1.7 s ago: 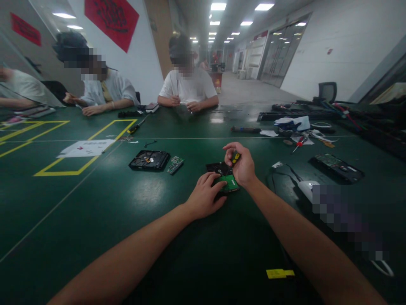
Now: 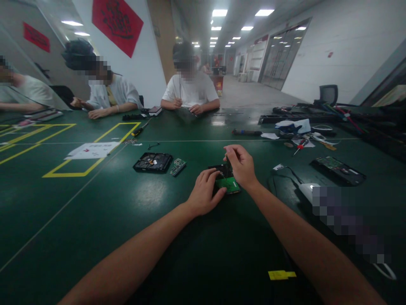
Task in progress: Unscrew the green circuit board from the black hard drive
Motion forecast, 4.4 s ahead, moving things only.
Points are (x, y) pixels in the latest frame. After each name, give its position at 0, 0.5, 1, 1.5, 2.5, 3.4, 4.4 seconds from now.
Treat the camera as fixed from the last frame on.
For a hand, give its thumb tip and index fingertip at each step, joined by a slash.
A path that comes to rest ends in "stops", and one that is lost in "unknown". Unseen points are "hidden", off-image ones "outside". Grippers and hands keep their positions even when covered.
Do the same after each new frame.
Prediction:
black hard drive with green circuit board: (224, 179) (223, 181) (222, 193) stops
yellow and black screwdriver: (226, 161) (230, 164) (228, 170) (230, 171) (226, 162) (224, 165) (226, 169)
left hand: (223, 189)/(221, 172) (212, 164)/(212, 160) (207, 200)/(206, 182) (221, 208)/(214, 176) (231, 163)/(238, 150) (232, 159)/(233, 156) (228, 161)/(240, 151)
right hand: (228, 148)/(225, 149) (230, 154)/(228, 154) (229, 162)/(222, 159) (232, 162)/(223, 159) (246, 175)/(245, 172) (228, 198)/(227, 179) (230, 206)/(225, 190)

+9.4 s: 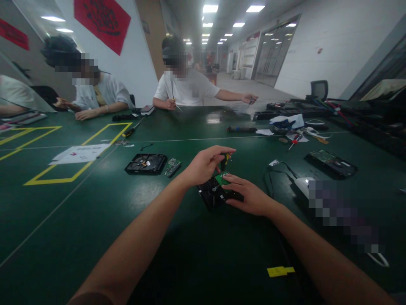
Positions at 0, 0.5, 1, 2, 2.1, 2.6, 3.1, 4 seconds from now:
left hand: (223, 156)/(235, 151) (227, 159)/(236, 145) (230, 162)/(237, 149) (228, 160)/(235, 147) stops

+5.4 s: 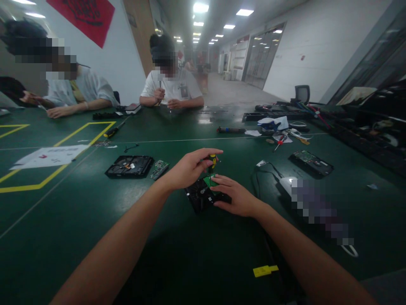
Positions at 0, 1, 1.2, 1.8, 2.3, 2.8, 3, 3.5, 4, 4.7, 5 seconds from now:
left hand: (210, 163)/(222, 153) (211, 161)/(222, 154) (209, 161)/(223, 151) (217, 166)/(220, 156) (212, 162)/(223, 152) (216, 161)/(220, 156) (214, 161)/(221, 159) (217, 159)/(221, 159) (215, 157)/(217, 157) (212, 150)/(217, 155) (218, 157)/(217, 158)

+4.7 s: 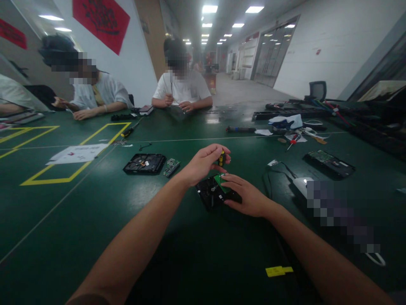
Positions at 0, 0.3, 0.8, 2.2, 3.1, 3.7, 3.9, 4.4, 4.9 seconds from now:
left hand: (224, 148)/(229, 153) (230, 155)/(228, 156) (230, 158)/(234, 154) (226, 157)/(233, 151) (226, 159)/(234, 153) (232, 163)/(231, 156) (229, 162)/(234, 150) stops

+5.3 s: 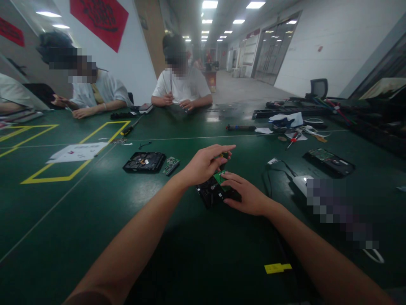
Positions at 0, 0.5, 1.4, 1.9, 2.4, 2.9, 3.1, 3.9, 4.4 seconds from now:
left hand: (224, 160)/(237, 146) (223, 156)/(234, 145) (226, 156)/(233, 148) (227, 157)/(231, 149) (231, 160)/(229, 154) (225, 157)/(232, 150) (230, 160)/(230, 153) (233, 164)/(223, 156) (223, 148)/(229, 154)

